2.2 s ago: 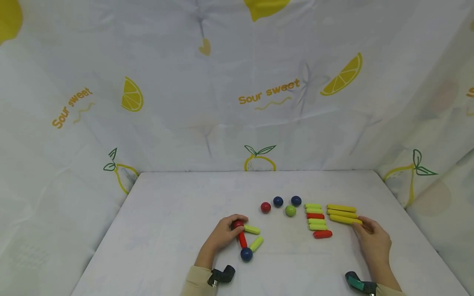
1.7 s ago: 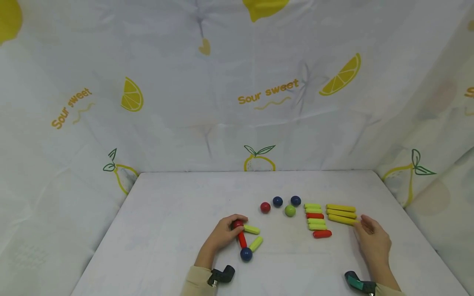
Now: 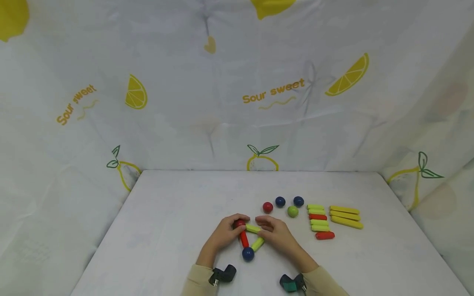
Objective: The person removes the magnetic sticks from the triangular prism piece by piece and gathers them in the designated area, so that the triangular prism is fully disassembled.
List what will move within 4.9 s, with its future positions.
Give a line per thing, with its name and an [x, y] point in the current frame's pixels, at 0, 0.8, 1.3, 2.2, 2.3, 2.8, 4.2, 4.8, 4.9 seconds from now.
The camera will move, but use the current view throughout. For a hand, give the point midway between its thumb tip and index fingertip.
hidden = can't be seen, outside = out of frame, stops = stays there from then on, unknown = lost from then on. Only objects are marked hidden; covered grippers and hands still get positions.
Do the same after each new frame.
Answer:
short lime green magnetic stick: [253, 229] [254, 227] [255, 222] [299, 221] [308, 224] [333, 237] [327, 240] stops
right hand: [262, 227] [261, 228] [262, 222] [307, 223] [317, 225] [341, 237] [327, 231] [274, 232] [270, 231]

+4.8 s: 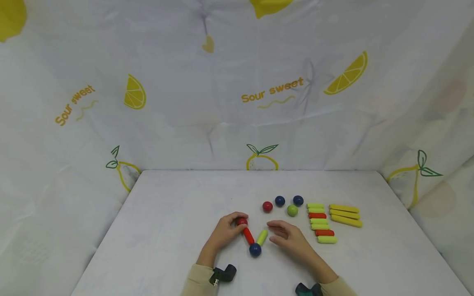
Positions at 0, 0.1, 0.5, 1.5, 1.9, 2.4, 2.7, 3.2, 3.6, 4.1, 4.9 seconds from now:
short lime green magnetic stick: [262, 237] [262, 237] [262, 237] [268, 230] [272, 225] [303, 229] [330, 244] stops
dark blue magnetic ball: [256, 250] [256, 250] [256, 250] [255, 249] [262, 243] [267, 237] stops
right hand: [274, 231] [270, 231] [265, 236] [272, 232] [277, 225] [308, 228] [335, 241] [338, 246] [340, 245] [328, 237] [271, 234]

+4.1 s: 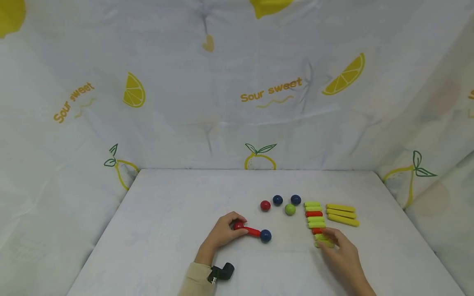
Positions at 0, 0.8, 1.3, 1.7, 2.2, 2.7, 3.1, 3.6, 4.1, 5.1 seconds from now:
dark blue magnetic ball: [265, 236] [266, 235] [266, 234] [266, 233] [275, 219] [276, 213] stops
right hand: [325, 235] [268, 232] [268, 234] [270, 233] [277, 219] [279, 212] [279, 214] [266, 226] [258, 231] [265, 227]

